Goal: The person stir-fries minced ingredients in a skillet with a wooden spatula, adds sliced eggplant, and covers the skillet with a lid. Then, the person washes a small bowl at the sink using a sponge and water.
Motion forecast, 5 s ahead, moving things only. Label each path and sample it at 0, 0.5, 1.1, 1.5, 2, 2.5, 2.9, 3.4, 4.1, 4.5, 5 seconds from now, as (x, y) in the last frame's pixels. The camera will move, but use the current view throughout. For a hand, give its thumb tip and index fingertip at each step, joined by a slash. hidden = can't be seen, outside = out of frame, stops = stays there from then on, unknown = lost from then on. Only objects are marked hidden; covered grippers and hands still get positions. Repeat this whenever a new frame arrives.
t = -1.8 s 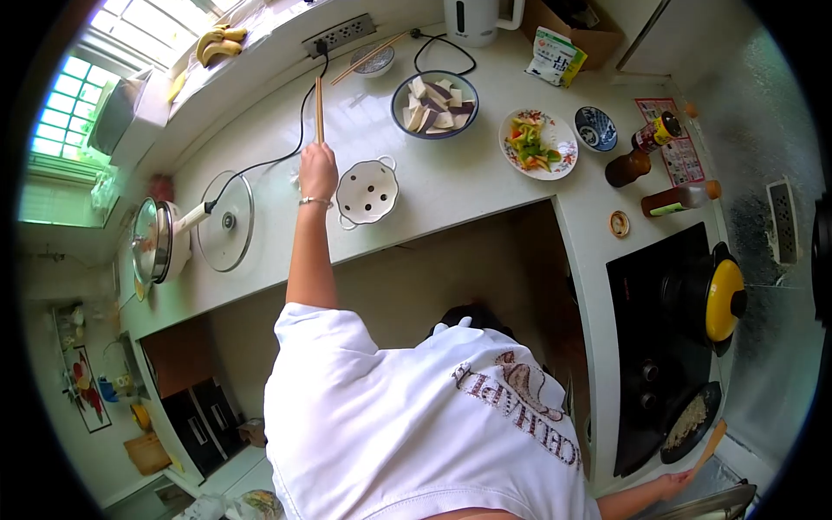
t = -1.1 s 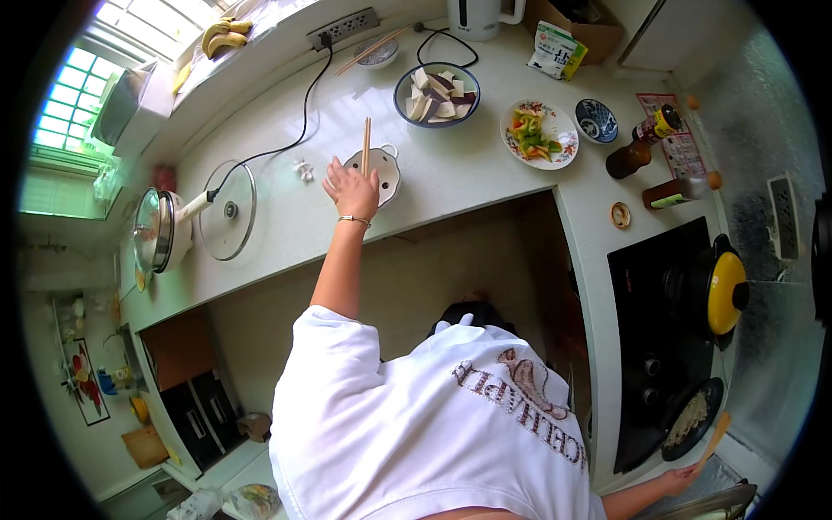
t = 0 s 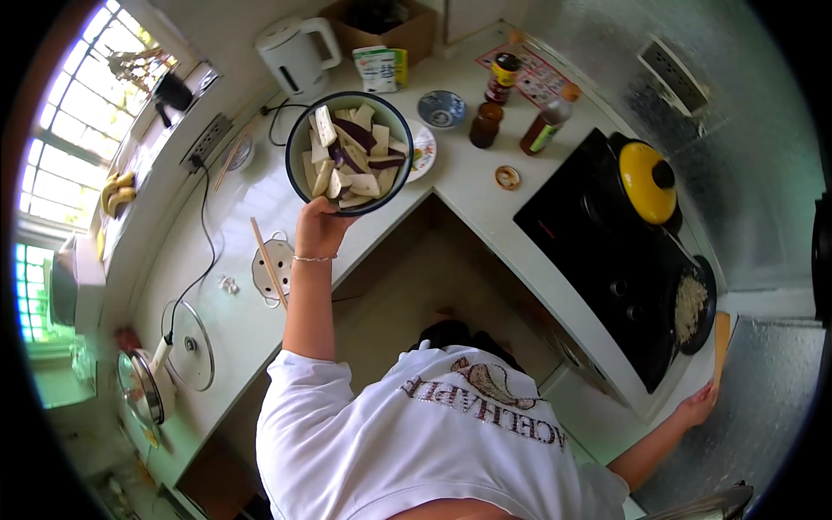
pale green bowl with blue rim: (348, 153) (666, 326) (727, 304) (736, 311) (743, 333) (755, 299) (707, 308) (557, 321) (325, 194) (332, 195) (332, 195)
wooden spatula: (720, 351) (716, 364) (717, 372) (717, 364) (721, 367) (721, 369) (721, 365) (726, 340) (713, 354) (717, 353) (724, 343)
sliced eggplant: (350, 156) (625, 297) (704, 288) (695, 314) (690, 306) stops
left hand: (336, 206)/(346, 170) (623, 336)/(636, 303) (725, 311)/(724, 277) (720, 316)/(740, 293) (726, 322)/(749, 322) (747, 300)/(747, 283) unknown
right hand: (709, 385)/(717, 382) (713, 400)/(714, 393) (713, 393)/(715, 385) (713, 378)/(716, 372) (713, 385)/(717, 378) (713, 385)/(718, 380) (718, 382)/(720, 375) (728, 366)/(730, 357) (716, 380)/(720, 372) (715, 380)/(721, 376) (721, 360)/(724, 353)

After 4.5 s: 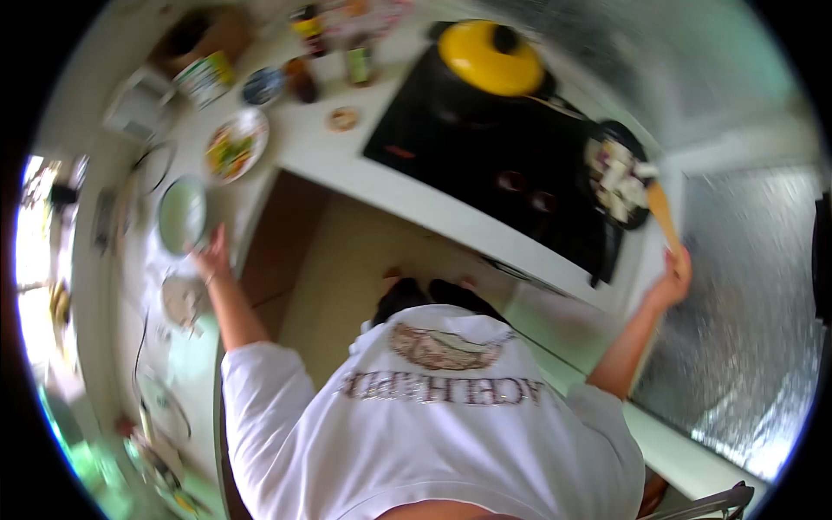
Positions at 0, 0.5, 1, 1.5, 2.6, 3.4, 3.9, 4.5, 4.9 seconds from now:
wooden spatula: (666, 221) (673, 208) (664, 191) (652, 202) (648, 200) (643, 199) (638, 194) (654, 194) (667, 207)
black skillet: (619, 175) (619, 175) (602, 170) stops
left hand: (190, 243)/(208, 230) (532, 256)/(531, 256) (613, 258)/(610, 267) (605, 266)/(606, 268) stops
right hand: (674, 254)/(681, 247) (677, 228)/(679, 220) (668, 207)/(667, 197) (655, 226)/(655, 214) (648, 220)/(650, 209) (647, 223)/(647, 212) (643, 221)/(641, 207) (654, 219)/(653, 208) (667, 228)/(669, 219)

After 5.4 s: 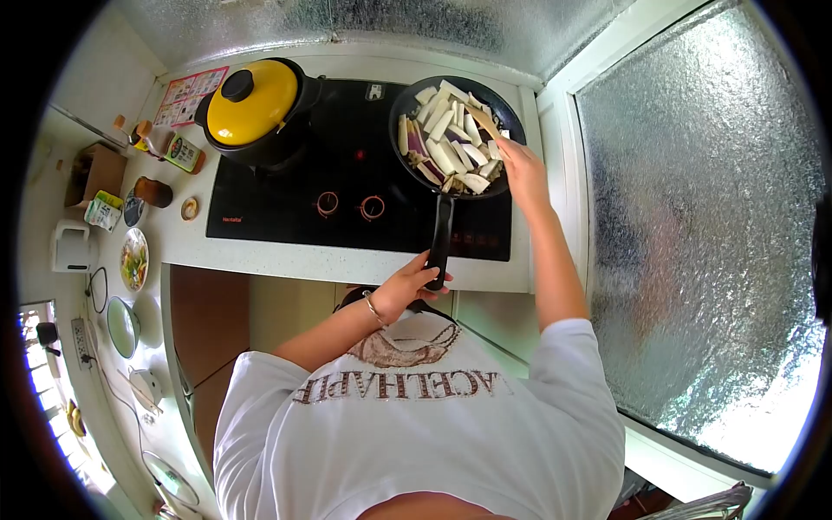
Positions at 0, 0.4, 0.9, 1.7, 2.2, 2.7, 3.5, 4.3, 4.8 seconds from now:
wooden spatula: (491, 129) (473, 110) (466, 107) (470, 145) (463, 176) (465, 182) (452, 177) (521, 158) (501, 181)
right hand: (505, 154)/(502, 142) (487, 133)/(482, 120) (476, 124)/(470, 112) (478, 170)/(474, 157) (482, 197)/(475, 183) (477, 208)/(472, 195) (469, 212)/(462, 196) (529, 182)/(528, 168) (519, 198)/(513, 186)

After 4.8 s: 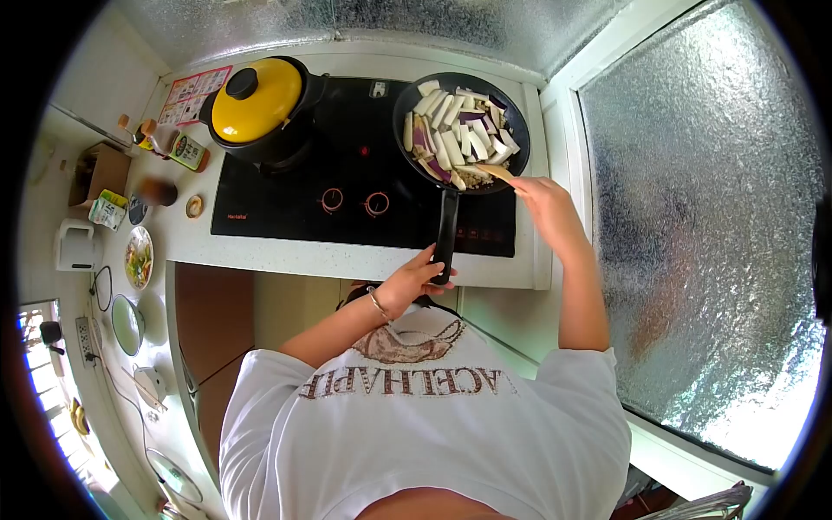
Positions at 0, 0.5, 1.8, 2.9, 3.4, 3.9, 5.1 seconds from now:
wooden spatula: (504, 175) (488, 191) (448, 161) (484, 129) (509, 129) (514, 167) (516, 165)
right hand: (523, 193)/(517, 181) (507, 212)/(498, 200) (469, 188)/(463, 174) (494, 148)/(489, 135) (528, 150)/(524, 139) (527, 192)/(523, 178) (528, 181)/(523, 170)

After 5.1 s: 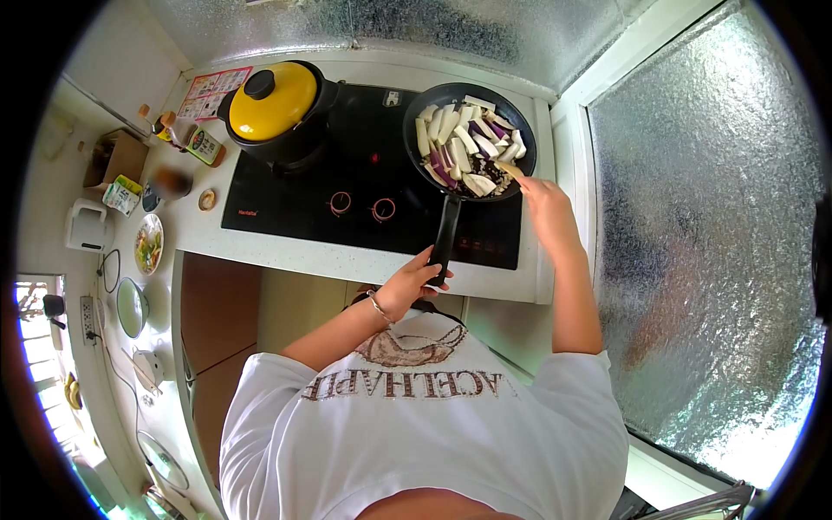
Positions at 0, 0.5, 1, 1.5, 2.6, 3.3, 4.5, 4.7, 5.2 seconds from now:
wooden spatula: (517, 175) (522, 162) (512, 169) (511, 186) (501, 154) (514, 143) (464, 174) (479, 148) (488, 160)
black skillet: (469, 142) (466, 139) (463, 139) (459, 139) (471, 140) (473, 140) (471, 145) (474, 147) (489, 152)
left hand: (438, 266)/(446, 249) (438, 266)/(445, 248) (437, 265)/(444, 249) (435, 266)/(442, 248) (436, 266)/(442, 246) (438, 266)/(442, 246) (437, 267)/(438, 243) stops
right hand: (528, 191)/(525, 180) (532, 183)/(529, 170) (519, 191)/(511, 179) (529, 208)/(523, 196) (518, 182)/(514, 168) (522, 163)/(519, 151) (486, 202)/(479, 188) (499, 178)/(492, 165) (503, 187)/(495, 175)

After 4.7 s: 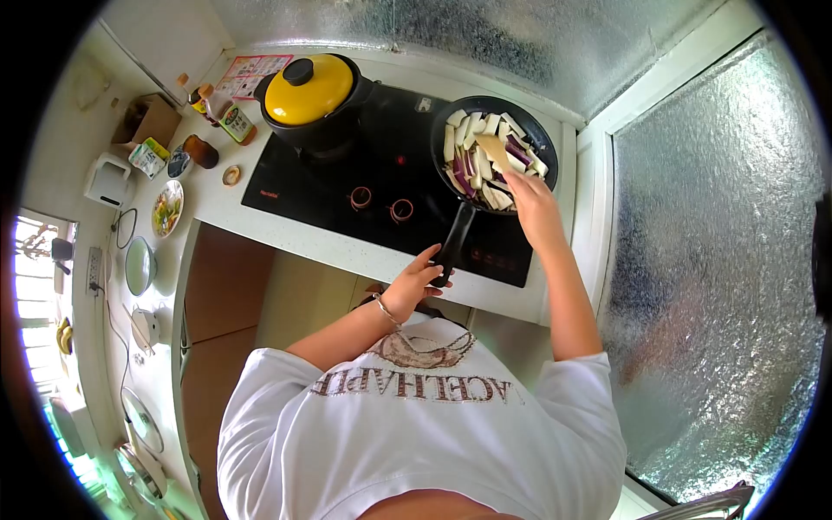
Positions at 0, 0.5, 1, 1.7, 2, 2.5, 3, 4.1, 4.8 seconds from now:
wooden spatula: (501, 159) (508, 172) (537, 169) (507, 214) (504, 218) (467, 200) (475, 206) (412, 176) (162, 349)
sliced eggplant: (491, 159) (496, 158) (495, 159) (490, 160) (485, 163) (485, 159) (487, 160) (456, 172) (456, 172)
left hand: (439, 267)/(440, 247) (443, 270)/(444, 250) (442, 275)/(448, 262) (436, 277)/(446, 275) (435, 278)/(446, 272) (434, 282)/(446, 273) (433, 281)/(445, 271) (284, 310)/(296, 299) (211, 394)/(215, 383)
right hand: (516, 190)/(511, 177) (520, 200)/(513, 188) (544, 192)/(541, 181) (522, 240)/(519, 226) (518, 237)/(516, 222) (484, 224)/(477, 211) (488, 231)/(483, 218) (468, 250)/(459, 228) (182, 356)/(179, 349)

